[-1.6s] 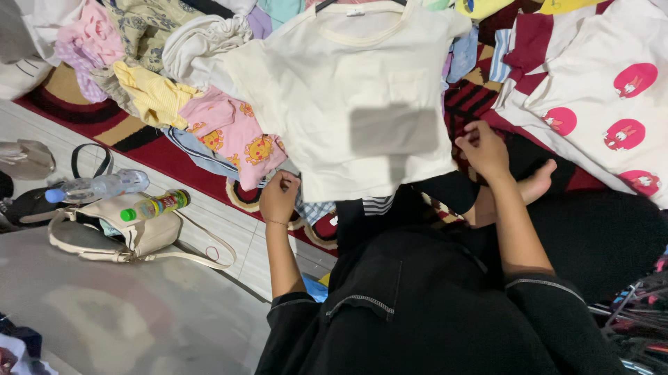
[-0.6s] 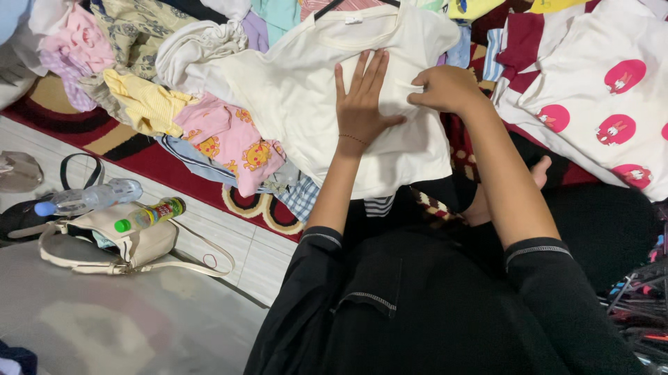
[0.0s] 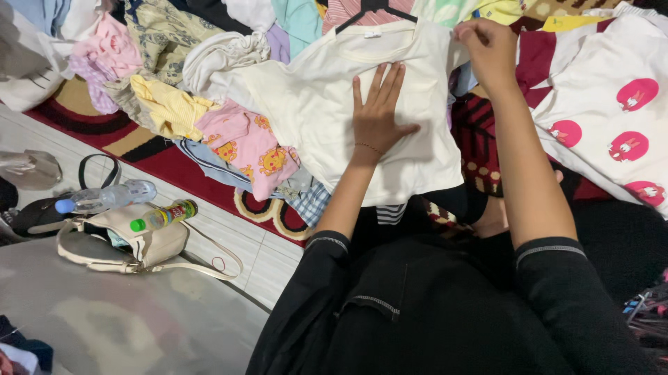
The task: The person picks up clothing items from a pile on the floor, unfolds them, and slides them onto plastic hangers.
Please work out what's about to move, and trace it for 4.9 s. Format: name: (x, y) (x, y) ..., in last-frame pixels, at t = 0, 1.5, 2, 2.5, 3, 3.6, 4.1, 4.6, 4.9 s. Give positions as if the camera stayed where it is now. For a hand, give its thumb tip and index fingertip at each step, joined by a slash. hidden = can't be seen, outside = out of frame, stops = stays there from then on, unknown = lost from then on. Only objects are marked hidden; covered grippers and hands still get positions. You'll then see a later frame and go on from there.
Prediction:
cream T-shirt with black hanger: (360, 112) hidden (549, 105) (629, 127) (626, 150) outside (592, 181) (652, 116) (631, 126)
left hand: (419, 128)/(401, 69) (428, 139)/(434, 120) (483, 132)/(476, 117) (475, 145)/(477, 135) (477, 165)/(496, 114) (639, 63)/(637, 69) (498, 140)/(510, 143) (529, 86)/(528, 70) (524, 112)/(522, 105)

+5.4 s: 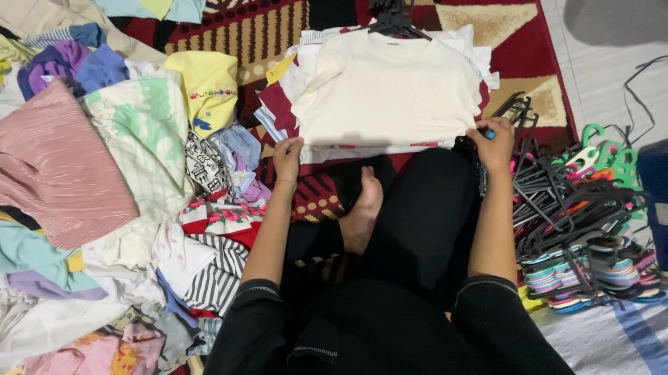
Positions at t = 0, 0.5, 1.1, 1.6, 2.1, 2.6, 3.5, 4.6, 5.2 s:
pink pleated top: (57, 169) (57, 169) (57, 169) (57, 169) (57, 169) (63, 194) (121, 217) (174, 237) (174, 247)
left hand: (299, 139)/(297, 139) (279, 150)/(263, 142) (282, 150)/(265, 141) (287, 156)/(266, 146) (237, 180)/(200, 171) (90, 262)/(94, 250) (72, 277)/(68, 275) (123, 314)/(111, 305) (161, 353)/(154, 341)
right hand: (470, 129)/(479, 123) (425, 4)/outside (390, 7)/outside (373, 24)/outside (359, 177)/(356, 168) (364, 174)/(359, 168) (364, 174)/(359, 167) (248, 242)/(238, 233) (224, 262)/(217, 254)

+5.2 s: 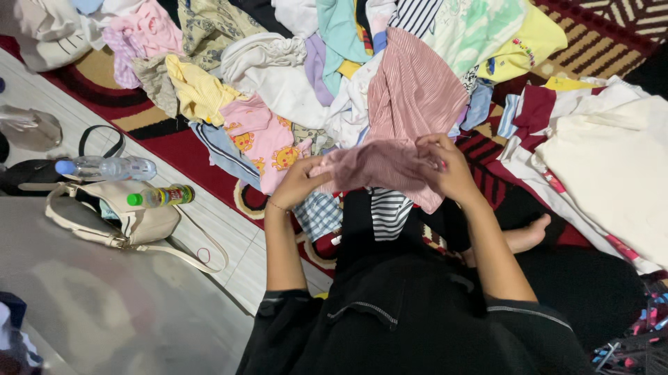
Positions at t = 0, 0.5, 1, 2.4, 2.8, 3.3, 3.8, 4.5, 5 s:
pink pleated top: (407, 125) (413, 175) (467, 272) (402, 109) (408, 125) (414, 133) (392, 139) stops
left hand: (332, 180)/(334, 168) (401, 188)/(414, 182) (391, 256)/(397, 260) (394, 197)/(391, 212) (414, 207)/(415, 213) (372, 198)/(368, 174) (341, 240)/(338, 238) (402, 76)/(384, 39) (387, 72)/(368, 37)
right hand: (415, 170)/(416, 159) (453, 286)/(433, 274) (561, 268)/(540, 268) (435, 212)/(441, 211) (476, 202)/(460, 197) (506, 201)/(483, 192) (461, 234)/(455, 228) (393, 176)/(393, 147) (413, 184)/(422, 157)

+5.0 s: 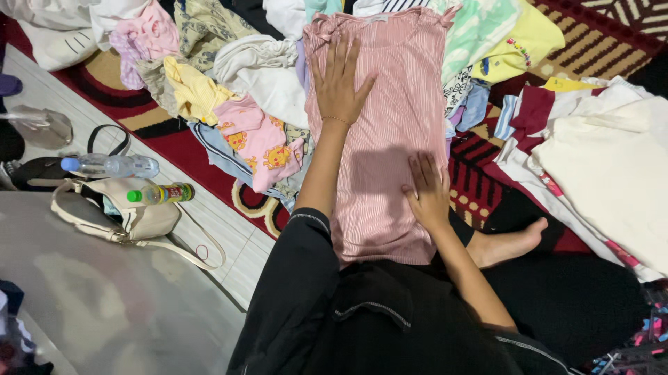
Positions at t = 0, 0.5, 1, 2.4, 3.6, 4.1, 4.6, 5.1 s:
pink pleated top: (381, 135) (387, 137) (382, 133) (380, 136) (384, 156) (387, 161) (401, 171) (416, 178)
left hand: (376, 71)/(357, 37) (385, 95)/(367, 58) (363, 166)/(332, 153) (330, 133)/(320, 126) (334, 92)/(322, 83) (315, 91)/(314, 91) (330, 94)/(332, 93) (354, 104)/(351, 100)
right hand: (404, 184)/(413, 157) (449, 186)/(454, 181) (461, 178)/(452, 174) (437, 125)/(437, 122) (440, 73)/(457, 57) (492, 81)/(491, 83) (546, 104)/(541, 112) (585, 128)/(571, 133)

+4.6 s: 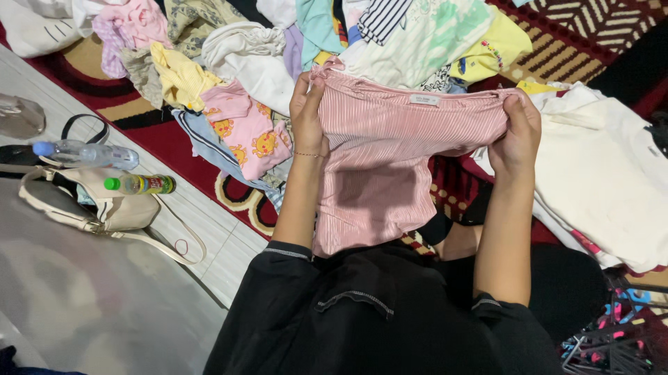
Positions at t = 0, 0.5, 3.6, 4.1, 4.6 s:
pink pleated top: (381, 156) (394, 159) hidden (477, 150) (495, 167)
left hand: (314, 79)/(316, 79) (336, 82)/(333, 81) (389, 142)/(394, 130) (462, 135)/(476, 112) (433, 131)/(452, 140)
right hand: (511, 95)/(507, 103) (544, 113)/(533, 120) unknown

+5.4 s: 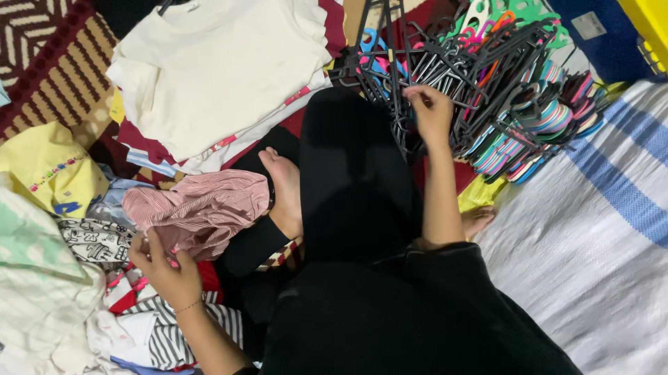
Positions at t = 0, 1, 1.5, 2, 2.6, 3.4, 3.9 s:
pink pleated top: (200, 214) (175, 225) (135, 263) (99, 293) (124, 281) (149, 256) (132, 272)
black plastic hanger: (397, 73) (363, 72) (213, 234) (219, 225) (156, 251) (152, 268) (139, 278)
left hand: (175, 252)/(148, 227) (168, 261)/(142, 241) (185, 274)/(157, 261) (148, 298)/(150, 286) (142, 309)/(134, 308) (114, 335)/(115, 328) (124, 321)/(123, 316)
right hand: (409, 94)/(402, 89) (406, 115)/(412, 107) (217, 231)/(219, 229) (216, 225)/(214, 227) (188, 245)/(194, 228) (217, 208)/(218, 198) (190, 225)/(180, 205)

